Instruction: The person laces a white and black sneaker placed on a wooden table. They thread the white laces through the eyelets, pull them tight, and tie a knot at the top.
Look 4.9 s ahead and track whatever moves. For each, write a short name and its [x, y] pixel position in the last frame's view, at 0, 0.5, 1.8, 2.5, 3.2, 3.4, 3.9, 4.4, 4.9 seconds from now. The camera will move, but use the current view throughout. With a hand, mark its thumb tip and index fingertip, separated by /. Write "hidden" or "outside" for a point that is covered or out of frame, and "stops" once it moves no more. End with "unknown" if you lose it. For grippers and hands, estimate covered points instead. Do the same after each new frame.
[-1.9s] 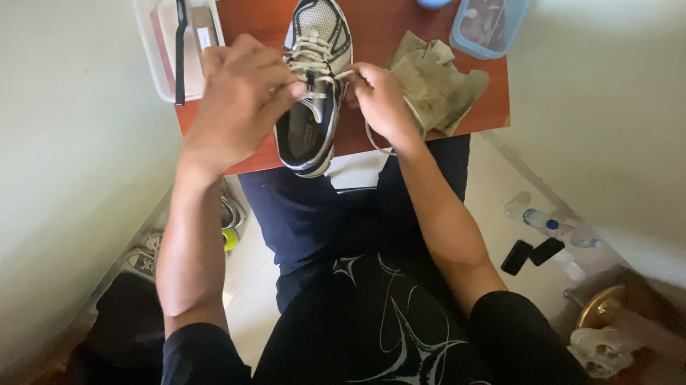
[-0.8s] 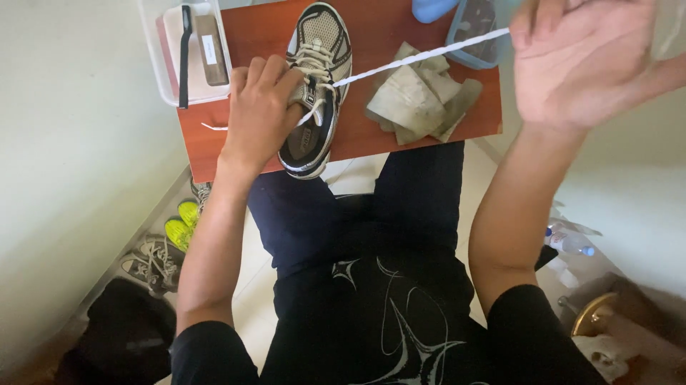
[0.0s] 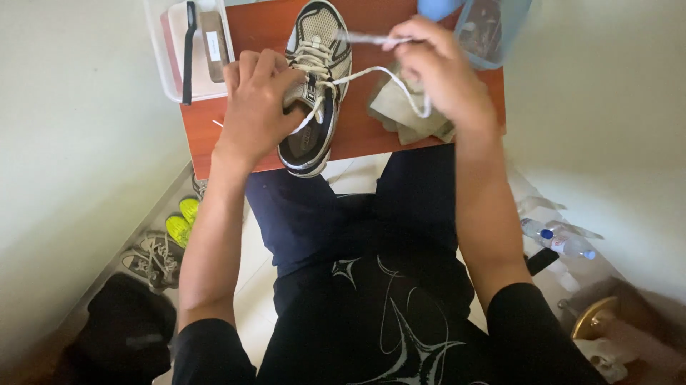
white shoelace: [339, 80] [315, 73] [315, 74] [316, 76] [315, 79] [313, 78] [308, 75] [312, 77] [315, 83]
left hand: [295, 107]/[303, 79] [284, 83]/[290, 57] [302, 93]/[303, 85] [304, 97]/[304, 91] [298, 103]/[300, 94] [294, 106]/[299, 89] [305, 121]/[302, 99] [296, 85]/[305, 71] [299, 83]/[307, 77]
right hand: [402, 48]/[385, 47] [347, 79]/[336, 70] [334, 82]/[336, 82] [330, 86]/[331, 83] [326, 92]/[328, 92] [329, 92]/[331, 90] [328, 92]/[320, 91] [324, 93]/[321, 91] [323, 95]/[323, 88]

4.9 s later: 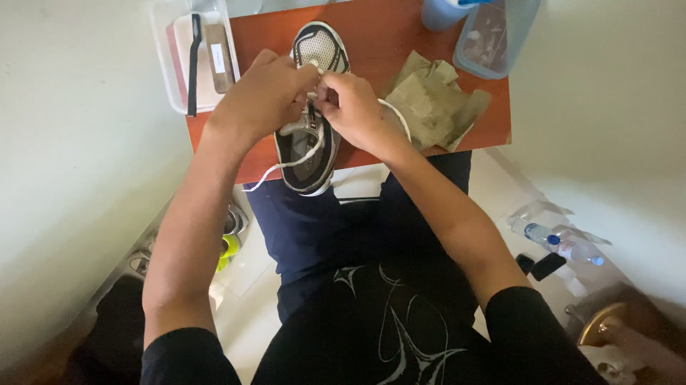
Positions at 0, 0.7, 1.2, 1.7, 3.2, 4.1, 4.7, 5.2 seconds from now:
white and black sneaker: [312, 108] [309, 119] [309, 120] [310, 120] [310, 119] [302, 124] [318, 124] [351, 95]
white shoelace: [313, 94] [312, 93] [312, 94] [314, 94] [316, 103] [299, 118] [326, 109] [336, 88]
left hand: [297, 94]/[304, 88] [297, 102]/[291, 103] [295, 103]/[288, 107] [289, 104]/[289, 110] [296, 123]/[291, 116] [248, 126]/[253, 105] [312, 122]/[308, 122] [216, 112]/[210, 112]
right hand: [321, 105]/[321, 98] [322, 117]/[318, 120] [320, 115]/[322, 110] [317, 114]/[323, 109] [322, 134]/[323, 102] [324, 138]/[337, 116] [348, 136]/[356, 122] [380, 110]/[392, 98]

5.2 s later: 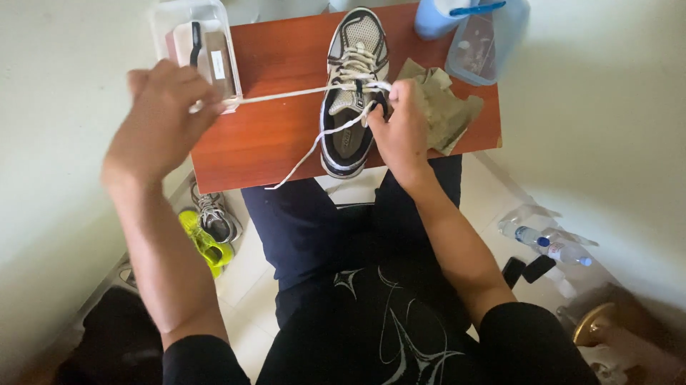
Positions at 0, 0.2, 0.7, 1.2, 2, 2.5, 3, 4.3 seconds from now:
white and black sneaker: [353, 93] [353, 93] [351, 92] [350, 95] [349, 91] [349, 91] [349, 91] [343, 124]
white shoelace: [338, 87] [335, 89] [339, 85] [353, 93] [342, 91] [333, 82] [354, 93] [340, 129]
left hand: [219, 110]/[213, 109] [188, 135]/[190, 135] [223, 134]/[204, 113] [332, 98]/[330, 85] [199, 93]/[188, 80] [302, 102]/[296, 87] [337, 110]/[327, 117] [318, 150]/[320, 134]
right hand: [378, 109]/[391, 98] [381, 110]/[393, 96] [377, 110]/[383, 81] [378, 108]/[375, 100] [455, 75]/[443, 75] [348, 86]/[336, 80] [390, 99]/[376, 50] [344, 104]/[334, 109]

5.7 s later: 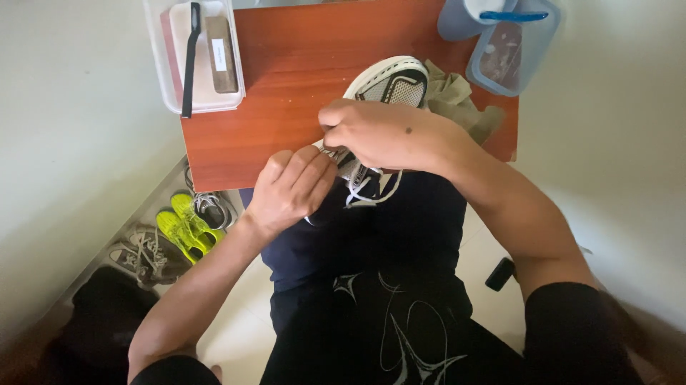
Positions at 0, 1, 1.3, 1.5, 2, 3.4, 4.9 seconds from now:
white and black sneaker: [362, 141] [352, 124] [349, 124] [346, 122] [344, 123] [345, 126] [342, 112]
white shoelace: [362, 173] [354, 139] [355, 137] [354, 133] [355, 132] [358, 125] [340, 97]
left hand: [332, 167]/[333, 161] [320, 131]/[324, 108] [320, 126]/[319, 109] [317, 124]/[317, 103] [322, 127]/[317, 113] [318, 128]/[317, 114] [318, 116]/[314, 116]
right hand: [349, 133]/[344, 144] [334, 105]/[329, 105] [336, 105]/[329, 104] [336, 100]/[330, 101] [336, 101]/[329, 103] [334, 105]/[327, 106] [334, 113]/[330, 118]

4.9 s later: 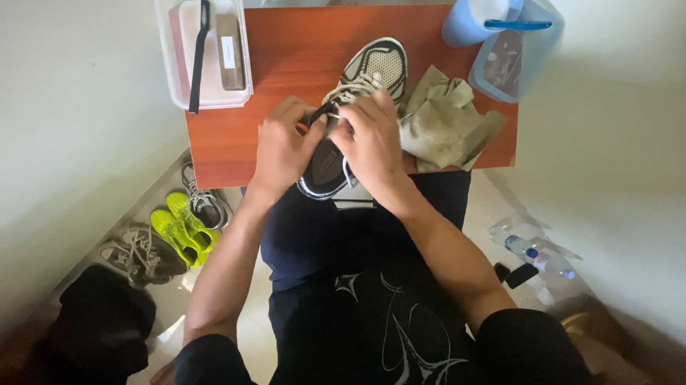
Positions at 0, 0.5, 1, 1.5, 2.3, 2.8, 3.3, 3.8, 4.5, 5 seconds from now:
white and black sneaker: [349, 115] [353, 114] [354, 111] [355, 111] [363, 109] [363, 109] [352, 111] [362, 110] stops
white shoelace: [348, 101] [360, 127] [353, 131] [355, 126] [373, 122] [371, 118] [362, 111] stops
left hand: [325, 119]/[320, 119] [319, 123]/[311, 103] [319, 128]/[313, 94] [323, 135]/[317, 109] [334, 149]/[326, 152] [308, 137]/[305, 125] [369, 150]/[357, 144] [368, 150]/[364, 144] [361, 148]/[361, 143] [363, 148]/[361, 147]
right hand: [342, 116]/[338, 121] [522, 223]/[522, 221] [438, 146]/[459, 121] [391, 154]/[403, 170] [556, 133]/[548, 125] [545, 92]/[552, 75] [393, 138]/[389, 132] [380, 145]/[378, 143] [377, 143]/[373, 139] [358, 159]/[386, 147]

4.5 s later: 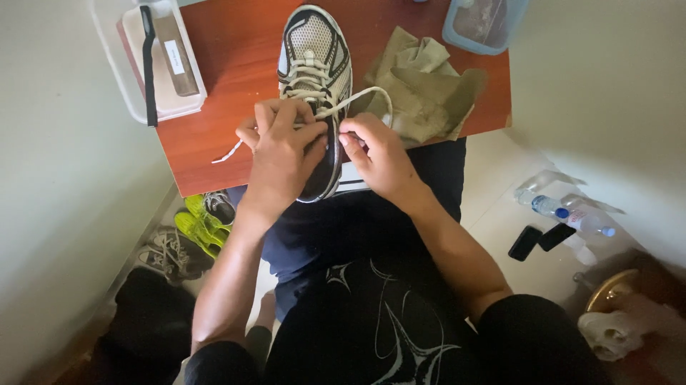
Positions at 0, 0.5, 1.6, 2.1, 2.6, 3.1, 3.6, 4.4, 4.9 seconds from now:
white shoelace: [324, 105] [322, 103] [330, 101] [327, 103] [328, 103] [321, 105] [319, 117] [278, 129] [292, 125]
left hand: [327, 142]/[325, 137] [327, 143]/[321, 142] [338, 134]/[324, 142] [332, 127]/[325, 141] [341, 133]/[323, 144] [318, 151]/[301, 163] [223, 202]/[231, 184] [211, 156]/[200, 161] [302, 148]/[285, 138]
right hand: [342, 135]/[338, 131] [327, 153]/[350, 139] [343, 146]/[352, 149] [341, 143]/[350, 144] [349, 141]/[358, 147] [358, 140]/[364, 143] [367, 136]/[368, 130] [287, 148]/[272, 114] outside/[333, 29]

